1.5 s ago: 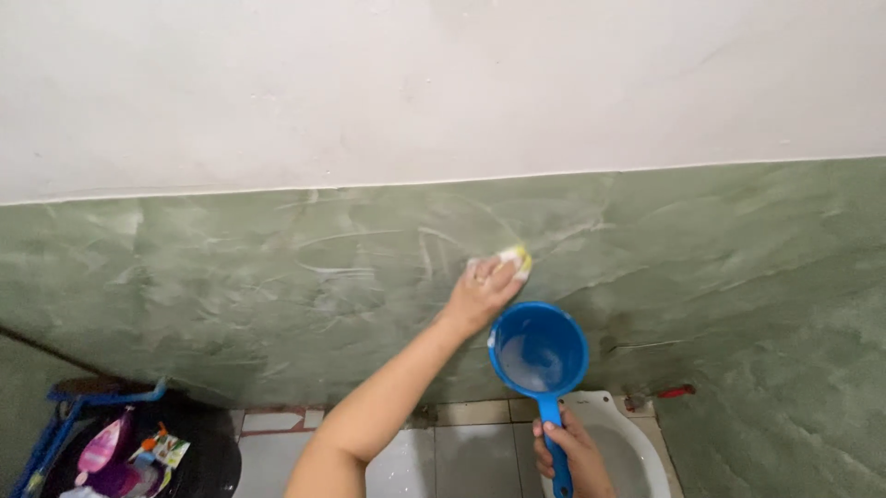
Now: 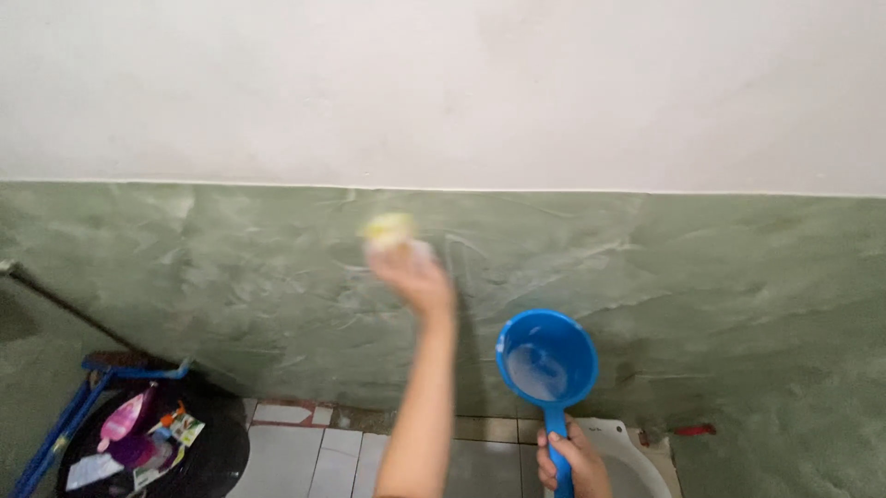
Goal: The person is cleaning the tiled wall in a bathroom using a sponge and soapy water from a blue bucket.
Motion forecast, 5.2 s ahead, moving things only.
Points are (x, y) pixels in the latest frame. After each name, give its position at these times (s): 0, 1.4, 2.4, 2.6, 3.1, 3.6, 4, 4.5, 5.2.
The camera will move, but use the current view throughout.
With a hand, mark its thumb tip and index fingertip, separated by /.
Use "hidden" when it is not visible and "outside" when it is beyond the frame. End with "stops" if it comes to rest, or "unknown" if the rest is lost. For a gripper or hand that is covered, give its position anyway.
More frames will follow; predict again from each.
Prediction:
soapy yellow sponge: (392, 235) (444, 310) (547, 301) (520, 329) (552, 329) (422, 338) (534, 352) (483, 353) (425, 348)
blue plastic water dipper: (547, 361) (587, 361) (630, 370) (647, 371) (627, 363) (637, 366) (647, 372) (645, 373) (644, 381)
left hand: (413, 249)/(374, 241) (458, 322)/(455, 313) (550, 314)/(552, 302) (523, 340)/(523, 328) (553, 341)/(557, 331) (432, 337)/(412, 336) (519, 343)/(531, 338) (475, 338)/(479, 332) (430, 349)/(425, 344)
right hand: (554, 434)/(550, 414) (588, 433)/(582, 421) (632, 443)/(626, 434) (648, 442)/(641, 426) (632, 433)/(625, 418) (639, 434)/(630, 432) (650, 440)/(642, 433) (648, 439)/(640, 429) (646, 449)/(638, 440)

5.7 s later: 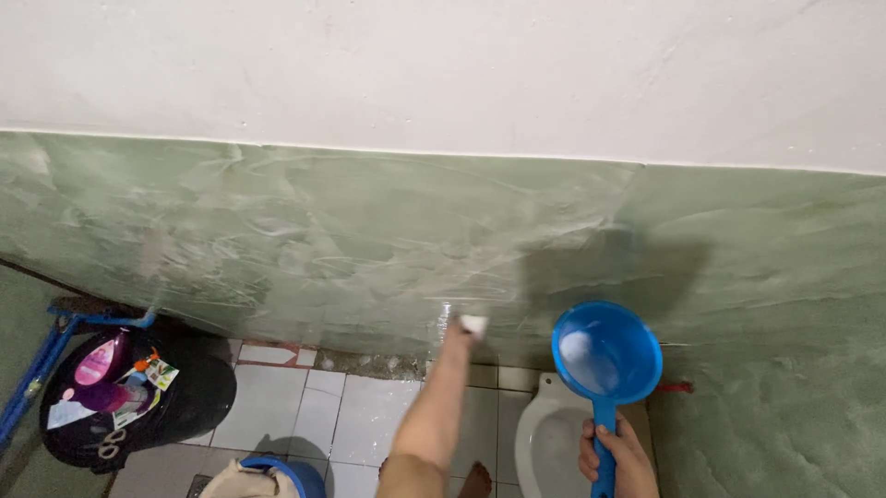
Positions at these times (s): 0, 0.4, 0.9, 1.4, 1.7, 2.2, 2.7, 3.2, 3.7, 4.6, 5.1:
soapy yellow sponge: (472, 325) (416, 318) (433, 314) (502, 325) (479, 322) (341, 263) (271, 252) (261, 217) (231, 180) (60, 144) (19, 162)
blue plastic water dipper: (606, 356) (594, 351) (588, 343) (613, 355) (598, 350) (507, 338) (463, 332) (432, 311) (415, 304) (363, 308) (358, 308)
left hand: (461, 305)/(473, 300) (415, 314)/(420, 309) (423, 294)/(429, 292) (492, 308)/(500, 304) (467, 301)/(477, 294) (350, 271)/(329, 267) (287, 262)/(254, 252) (282, 231)/(257, 212) (248, 203)/(223, 184) (103, 169)/(37, 158) (46, 181)/(22, 163)
right hand: (601, 426)/(598, 412) (589, 420)/(584, 413) (585, 406)/(579, 396) (607, 422)/(601, 406) (592, 421)/(585, 406) (513, 405)/(510, 392) (475, 400)/(473, 383) (437, 382)/(437, 367) (419, 374)/(420, 362) (371, 378)/(372, 367) (361, 378)/(361, 375)

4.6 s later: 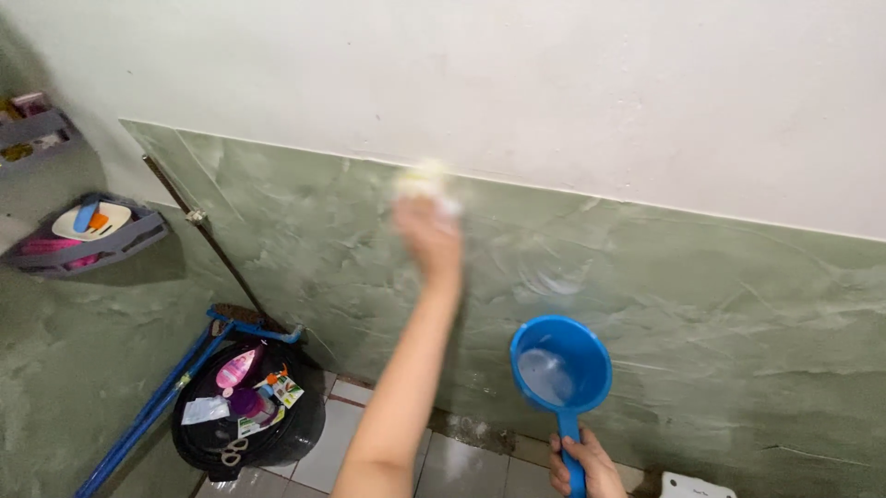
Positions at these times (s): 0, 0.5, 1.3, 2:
soapy yellow sponge: (424, 187) (362, 193) (439, 245) (480, 281)
left hand: (440, 209)/(407, 195) (373, 210)/(360, 194) (446, 255)/(429, 247) (480, 301)/(485, 286)

